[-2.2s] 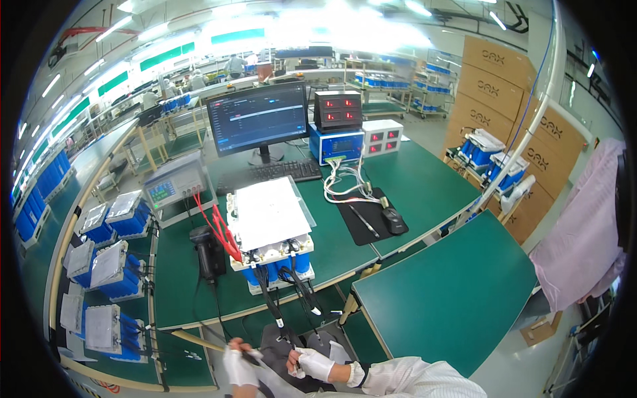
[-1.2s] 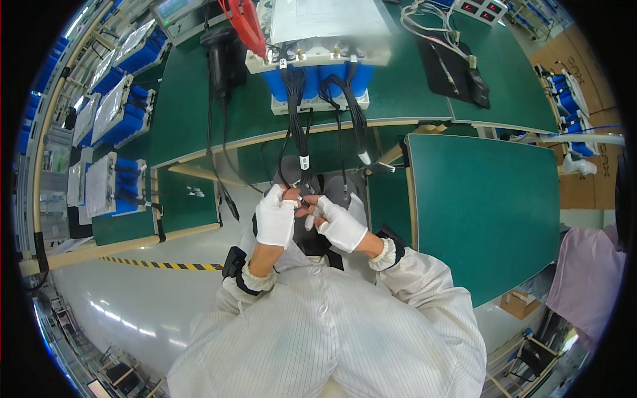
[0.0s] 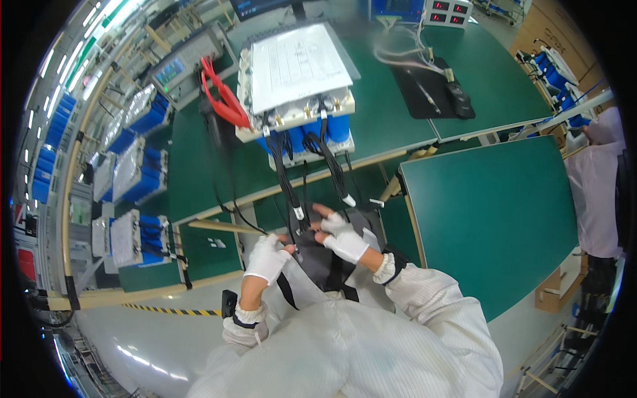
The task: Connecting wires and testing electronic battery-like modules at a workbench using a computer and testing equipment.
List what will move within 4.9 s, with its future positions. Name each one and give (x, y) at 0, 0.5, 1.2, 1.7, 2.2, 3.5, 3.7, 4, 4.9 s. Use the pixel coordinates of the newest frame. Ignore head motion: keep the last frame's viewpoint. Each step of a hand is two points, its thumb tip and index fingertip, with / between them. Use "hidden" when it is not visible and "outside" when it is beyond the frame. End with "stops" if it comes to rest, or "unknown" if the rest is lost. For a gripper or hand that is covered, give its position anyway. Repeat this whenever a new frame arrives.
red test leads with alligator clips: (223, 98) (215, 80) (250, 78) stops
black test leads with alligator clips: (247, 221) hidden hidden (239, 220) (254, 250) (266, 239) (268, 238) (271, 238) (275, 242)
thin black battery module wire: (306, 194) (310, 195) (310, 194) (311, 212) (319, 217) (310, 220) stops
left hand: (285, 240)/(281, 232) (206, 82)/(233, 86) (223, 129)/(219, 108) (243, 212)/(241, 213) (262, 247)/(260, 243) (278, 238)/(277, 232) (283, 238)/(280, 230) stops
right hand: (319, 234)/(313, 225) (325, 230)/(318, 232) (323, 232)/(322, 241) (321, 233)/(321, 246) (317, 245)/(320, 253) (461, 97)/(478, 90) (450, 103)/(462, 88) (451, 104)/(457, 90) (456, 103)/(464, 90)

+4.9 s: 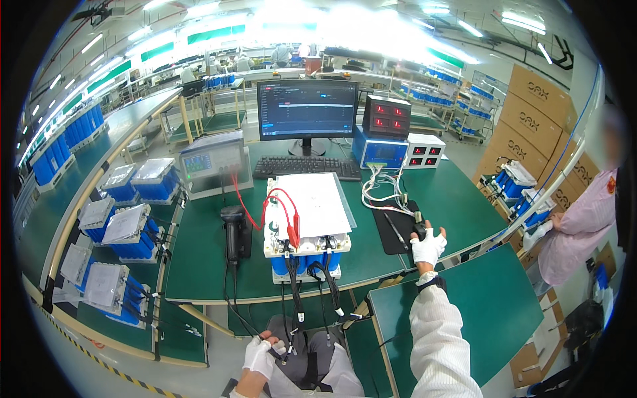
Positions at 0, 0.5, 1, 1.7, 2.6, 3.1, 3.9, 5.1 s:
red test leads with alligator clips: (284, 204) (284, 204) (284, 204) (284, 204) (284, 204) (284, 204) (278, 204) (311, 209)
black test leads with alligator clips: (263, 340) (264, 341) (239, 339) (257, 333) (252, 323) (252, 323) hidden (230, 308)
thin black battery module wire: (295, 328) (298, 329) (305, 326) (287, 319) (287, 304) (285, 302) (301, 323) (301, 323)
left hand: (269, 340)/(267, 334) (271, 341)/(270, 333) (246, 338)/(238, 329) (289, 338)/(292, 332) (302, 336)/(300, 336) (303, 338)/(299, 337) (282, 199)/(296, 209) (235, 312)/(230, 312)
right hand: (421, 238)/(429, 227) (337, 327)/(337, 324) (311, 346)/(313, 355) (316, 355)/(303, 339) (314, 343)/(313, 341) (313, 345)/(310, 342) (312, 333)/(310, 325) (317, 334)/(315, 343)

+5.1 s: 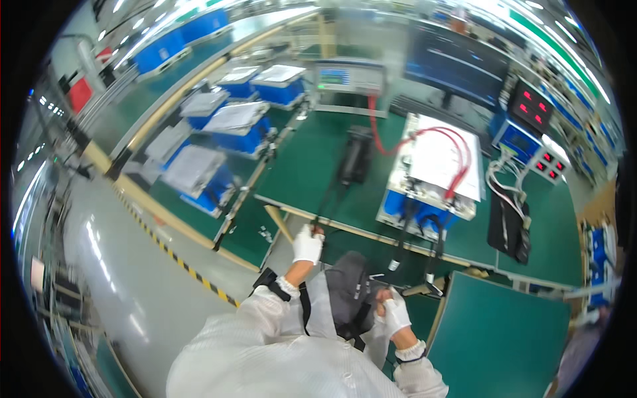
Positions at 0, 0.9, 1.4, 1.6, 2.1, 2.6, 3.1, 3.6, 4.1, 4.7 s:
black test leads with alligator clips: (316, 227) (347, 272) (351, 272) (353, 277) (342, 270) (344, 270) (343, 273) (351, 275) (333, 245) (333, 245)
thin black battery module wire: hidden (407, 277) (409, 277) (408, 274) (400, 270) (402, 266) (403, 268) (401, 271) (393, 265) (382, 250)
left hand: (318, 232)/(313, 230) (344, 268)/(349, 266) (348, 268)/(350, 266) (345, 271)/(347, 266) (344, 265)/(346, 261) (349, 269)/(349, 264) (348, 269)/(350, 262) (352, 269)/(352, 267) (336, 278)/(335, 263) (371, 278)/(368, 278)
right hand: (386, 288)/(379, 296) (377, 295)/(370, 297) (377, 294)/(369, 297) (391, 291)/(384, 290) (525, 243)/(538, 243) (513, 246)/(525, 238) (507, 264)/(518, 261) (373, 291)/(364, 295) (360, 311)/(359, 311) (371, 304)/(371, 286)

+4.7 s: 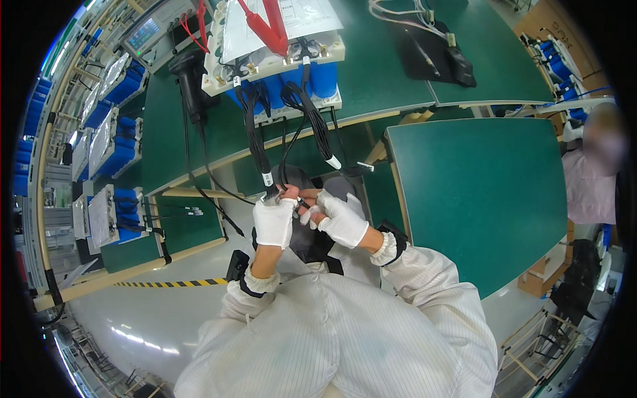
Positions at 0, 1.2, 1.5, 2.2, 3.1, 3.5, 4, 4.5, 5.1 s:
red test leads with alligator clips: (261, 22) (261, 22) (261, 22) outside outside stops
black test leads with alligator clips: (225, 211) (225, 211) hidden hidden (222, 185) (240, 218) (265, 208) (271, 205) (267, 200)
thin black battery module wire: (338, 139) (338, 142) (339, 139) (326, 144) (348, 168) (310, 161) (336, 176) (333, 163) (312, 153)
left hand: (295, 191)/(292, 192) (297, 218)/(291, 208) (222, 103)/(231, 84) outside/(304, 8) (224, 185)/(226, 183) (242, 214)/(235, 205) (256, 200)/(260, 195) (256, 197)/(261, 189) (264, 193)/(261, 188)
right hand: (316, 217)/(303, 197) (336, 184)/(335, 173) (343, 177)/(347, 166) (330, 181)/(322, 184) (321, 192)/(318, 203) (305, 208)/(311, 235) (311, 202)/(309, 207) (328, 182)/(323, 186) (450, 65)/(467, 55)

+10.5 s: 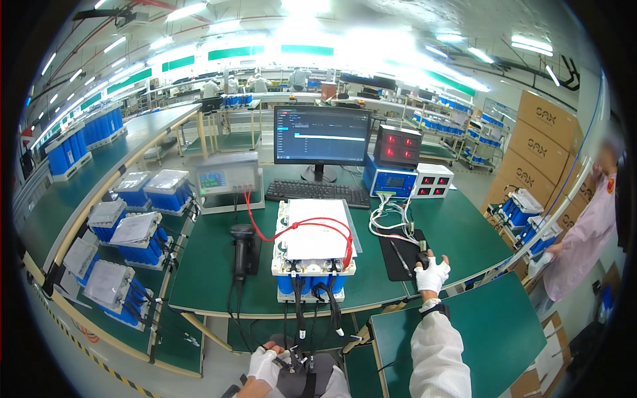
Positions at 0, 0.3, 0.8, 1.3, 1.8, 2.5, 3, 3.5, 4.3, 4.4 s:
red test leads with alligator clips: (326, 222) (326, 222) (326, 222) (326, 222) (326, 222) (326, 222) (326, 222) (326, 222) (193, 267) (198, 281)
black test leads with alligator clips: (273, 356) (273, 353) (283, 351) (237, 337) stops
thin black battery module wire: (315, 326) (314, 326) (337, 333) (322, 347) (310, 325) (311, 322) (310, 324) (310, 325) hidden hidden
left hand: (274, 348)/(272, 343) (278, 347)/(275, 343) (291, 350)/(290, 348) (310, 368)/(306, 358) (303, 341)/(304, 343) (302, 336)/(299, 341) (309, 345)/(307, 347) (313, 359)/(310, 355) (220, 295)/(225, 314) (225, 313)/(229, 331)
right hand: (424, 268)/(432, 255) (411, 298)/(418, 293) (320, 359)/(319, 369) (309, 378)/(306, 373) (319, 368)/(317, 350) (322, 366)/(320, 349) (322, 362)/(324, 346) (320, 361)/(318, 356) (338, 295)/(341, 292) (342, 292)/(346, 287)

